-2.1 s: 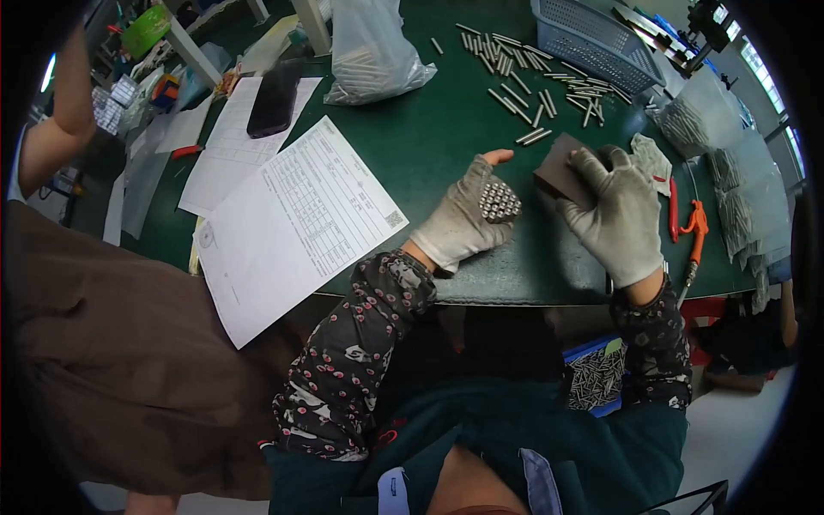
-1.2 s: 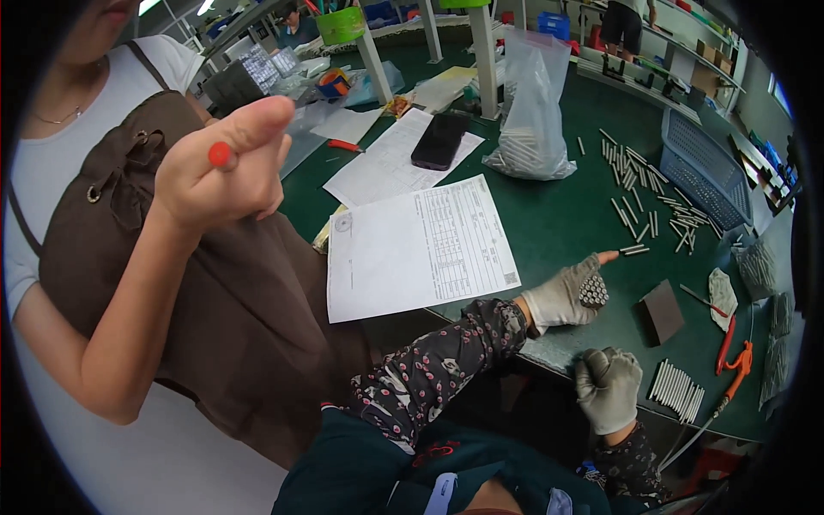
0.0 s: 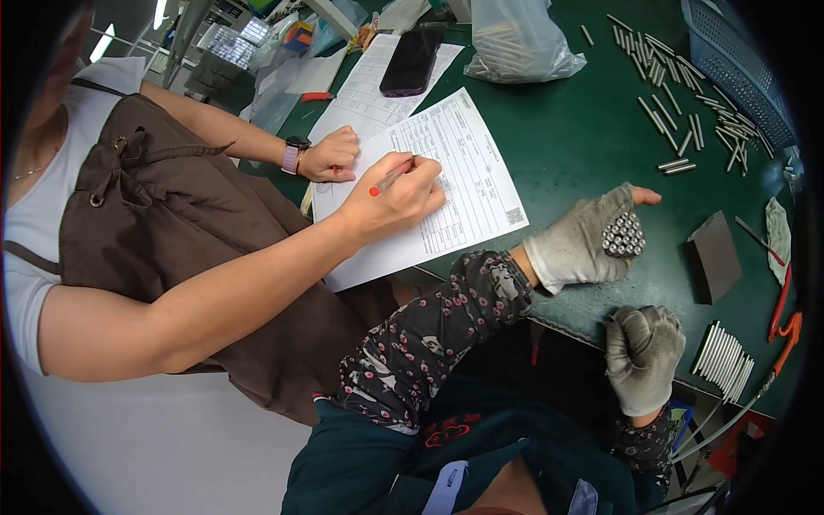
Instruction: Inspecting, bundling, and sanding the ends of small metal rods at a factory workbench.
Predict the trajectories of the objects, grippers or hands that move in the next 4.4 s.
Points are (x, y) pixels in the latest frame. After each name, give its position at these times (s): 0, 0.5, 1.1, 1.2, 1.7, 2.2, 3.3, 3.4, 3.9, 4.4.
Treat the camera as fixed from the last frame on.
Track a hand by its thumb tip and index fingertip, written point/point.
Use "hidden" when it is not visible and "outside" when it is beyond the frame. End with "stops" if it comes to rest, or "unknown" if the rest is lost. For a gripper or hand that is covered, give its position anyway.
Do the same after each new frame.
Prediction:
bundle of metal rods: (623, 236) (626, 243) (618, 238) (618, 239) (619, 239) (618, 235) (633, 227) (624, 224) (618, 222) (609, 218)
brown sanding block: (713, 257) (713, 257) (713, 257) (713, 257) (713, 257) (713, 257) (709, 245) (704, 243) (693, 201) (714, 201)
left hand: (627, 275)/(654, 200) (634, 283)/(657, 203) (621, 280)/(652, 198) (631, 283)/(651, 198) (621, 278)/(654, 202) (626, 278)/(649, 197) (629, 260)/(652, 173) (622, 261)/(638, 158) (627, 259)/(623, 143) (615, 254)/(618, 141)
right hand: (612, 328)/(622, 320) (614, 330)/(626, 317) (605, 332)/(618, 320) (604, 334)/(617, 323) (608, 330)/(620, 317) (608, 325)/(619, 315) (705, 284)/(737, 224) (693, 286)/(723, 225) (683, 231)/(701, 180) (706, 225)/(722, 188)

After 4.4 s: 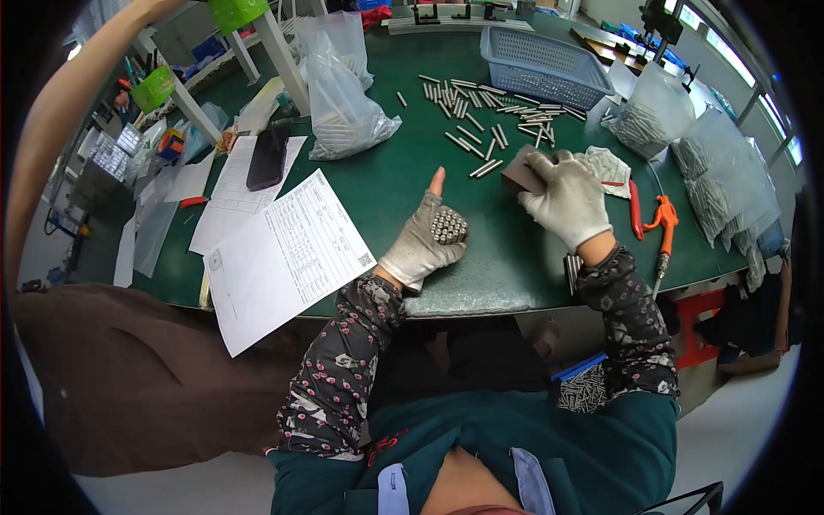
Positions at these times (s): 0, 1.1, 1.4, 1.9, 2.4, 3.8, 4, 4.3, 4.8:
brown sanding block: (527, 173) (564, 199) (564, 199) (564, 199) (560, 192) (540, 200) stops
left hand: (464, 250)/(436, 167) (470, 263)/(448, 191) (464, 261)/(456, 206) (466, 257)/(458, 217) (462, 257)/(455, 224) (459, 258)/(456, 234) (456, 248)/(447, 223) (457, 247)/(446, 222) (462, 248)/(455, 219)
right hand: (531, 193)/(535, 160) (475, 240)/(460, 215) (474, 240)/(461, 213) (472, 240)/(463, 216) (542, 214)/(561, 168) (562, 226)/(572, 195) (633, 228)/(642, 211) (658, 233)/(674, 231) (659, 229)/(661, 240)

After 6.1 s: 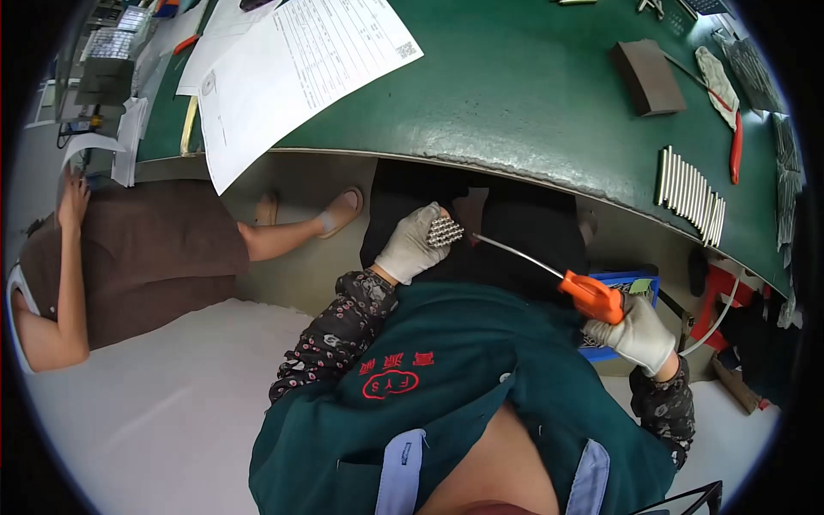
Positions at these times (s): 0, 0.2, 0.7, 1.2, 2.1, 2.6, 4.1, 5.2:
bundle of metal rods: (444, 232) (445, 238) (443, 240) (446, 239) (449, 240) (448, 235) (532, 89) (521, 86)
orange air blow gun: (594, 296) (558, 290) (548, 276) (546, 269) (562, 276) (560, 267) (751, 161) (751, 161)
left hand: (445, 243)/(443, 220) (445, 245)/(442, 228) (445, 248)/(443, 228) (446, 249)/(444, 229) (449, 247)/(445, 228) (448, 249)/(447, 222) (536, 130)/(540, 72) (547, 130)/(545, 66)
right hand: (587, 328)/(590, 306) (560, 319)/(574, 303) (548, 306)/(568, 292) (546, 302)/(564, 286) (558, 315)/(574, 296) (561, 297)/(574, 280) (531, 110)/(547, 70) (520, 114)/(534, 63)

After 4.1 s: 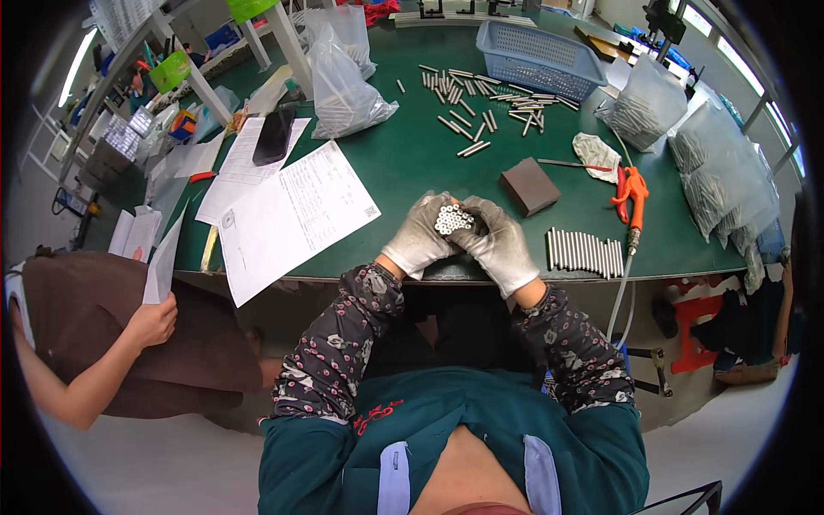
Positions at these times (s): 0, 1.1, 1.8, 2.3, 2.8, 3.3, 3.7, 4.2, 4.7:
bundle of metal rods: (452, 220) (444, 220) (445, 223) (448, 219) (456, 212) (463, 204) (454, 221) (439, 199) (447, 196)
left hand: (462, 248)/(457, 206) (466, 245)/(459, 201) (468, 249)/(461, 203) (470, 248)/(463, 197) (457, 251)/(448, 207) (466, 258)/(427, 180) (490, 229)/(461, 193) (456, 202)/(444, 181) (464, 208)/(457, 186)
right hand: (450, 234)/(458, 204) (445, 239)/(452, 201) (448, 241)/(453, 212) (452, 237)/(454, 209) (409, 227)/(428, 204) (470, 168)/(467, 178) (465, 194)/(449, 192) (487, 215)/(483, 209) (446, 243)/(465, 238)

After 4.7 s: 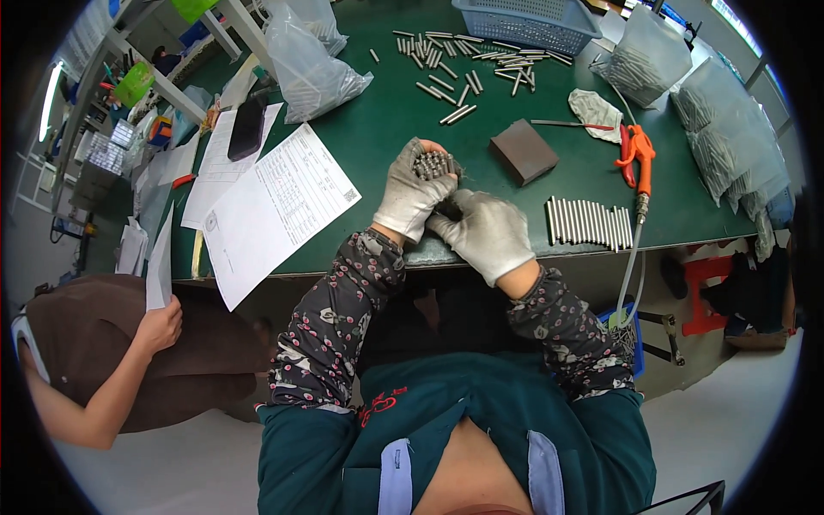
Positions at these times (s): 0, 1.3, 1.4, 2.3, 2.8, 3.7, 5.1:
bundle of metal rods: (434, 167) (441, 172) (436, 172) (460, 183) (443, 170) (440, 159) (433, 156)
left hand: (454, 179)/(443, 155) (465, 192)/(446, 134) (458, 193)/(445, 136) (473, 198)/(460, 119) (469, 194)/(463, 154) (461, 186)/(452, 152) (452, 184)/(445, 152)
right hand: (436, 220)/(457, 212) (458, 176)/(452, 154) (460, 169)/(462, 145) (465, 159)/(446, 152) (458, 159)/(439, 154) (475, 161)/(479, 155) (455, 167)/(450, 151)

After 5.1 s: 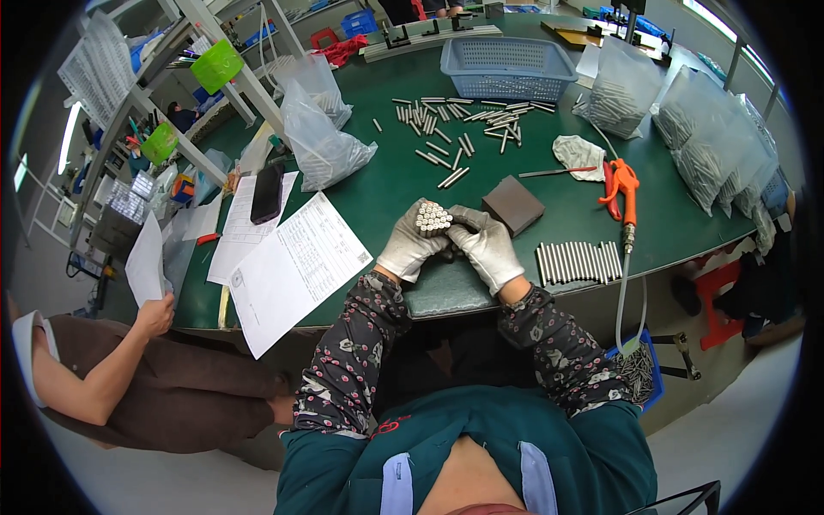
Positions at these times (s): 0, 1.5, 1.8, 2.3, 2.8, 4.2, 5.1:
right hand: (452, 227)/(447, 213) (461, 215)/(463, 211) (454, 221)/(455, 214) stops

